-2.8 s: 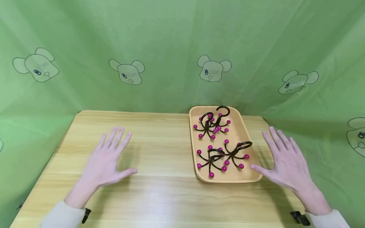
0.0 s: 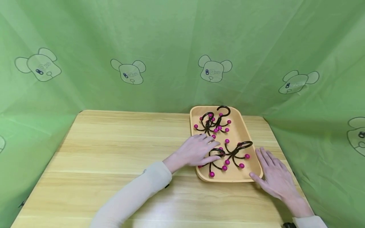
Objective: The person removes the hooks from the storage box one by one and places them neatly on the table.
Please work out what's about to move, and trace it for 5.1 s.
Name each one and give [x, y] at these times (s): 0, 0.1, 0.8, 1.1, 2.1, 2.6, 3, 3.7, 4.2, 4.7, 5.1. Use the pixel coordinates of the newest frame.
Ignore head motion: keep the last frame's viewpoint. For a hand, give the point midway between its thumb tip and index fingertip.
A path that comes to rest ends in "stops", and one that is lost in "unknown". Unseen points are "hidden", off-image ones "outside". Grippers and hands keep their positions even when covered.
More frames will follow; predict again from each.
black multi-prong hook with pink ball tips: [211, 160] [211, 160] [211, 161] [211, 160] [205, 145] [192, 137] [181, 131] [172, 126] [173, 121] stops
left hand: [228, 150] [228, 150] [226, 149] [225, 148] [220, 132] [205, 122] [192, 116] [182, 112] [183, 107] stops

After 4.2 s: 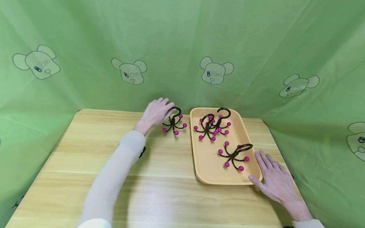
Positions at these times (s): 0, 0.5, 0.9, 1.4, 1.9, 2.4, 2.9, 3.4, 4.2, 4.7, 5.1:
left hand: [184, 108] [184, 109] [183, 110] [183, 108] [190, 108] [205, 112] [216, 115] stops

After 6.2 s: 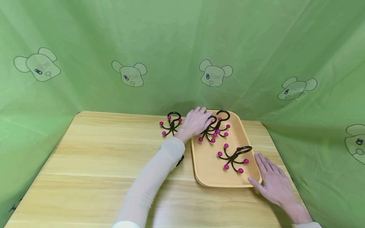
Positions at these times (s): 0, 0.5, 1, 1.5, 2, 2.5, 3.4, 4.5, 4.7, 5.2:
black multi-prong hook with pink ball tips: [207, 129] [209, 128] [207, 128] [205, 126] [200, 126] [195, 130] [170, 133] [151, 133] [149, 131] [146, 129]
left hand: [221, 116] [222, 115] [222, 113] [218, 111] [215, 111] [208, 114] [181, 119] [161, 119] [159, 119] [156, 117]

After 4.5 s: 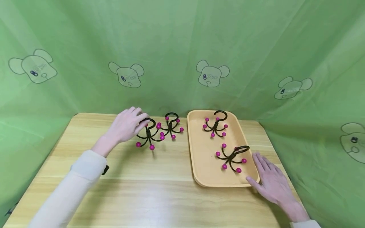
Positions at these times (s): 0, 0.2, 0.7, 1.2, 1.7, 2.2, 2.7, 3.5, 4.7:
black multi-prong hook with pink ball tips: [149, 134] [146, 132] [144, 130] [144, 129] [143, 126] stops
left hand: [159, 120] [156, 120] [153, 118] [154, 116] [153, 114] [153, 112] [153, 111] [157, 114] [208, 137]

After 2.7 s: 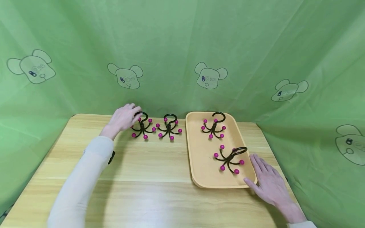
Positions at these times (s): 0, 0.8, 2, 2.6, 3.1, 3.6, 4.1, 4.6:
left hand: [152, 112] [156, 116] [206, 138] [227, 145] [238, 148] [244, 148] [248, 148] [250, 148]

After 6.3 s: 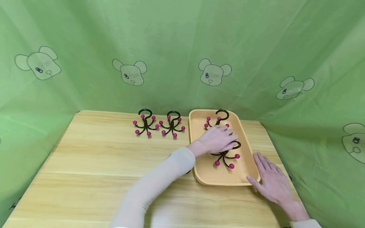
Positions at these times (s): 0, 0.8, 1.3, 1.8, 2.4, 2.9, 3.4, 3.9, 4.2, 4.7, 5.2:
black multi-prong hook with pink ball tips: [224, 152] [219, 149] [215, 151] [206, 148] [189, 145] [180, 147] [175, 151] stops
left hand: [243, 141] [236, 137] [233, 138] [221, 134] [202, 132] [191, 133] [186, 139] [185, 140] [185, 140] [185, 141] [188, 139]

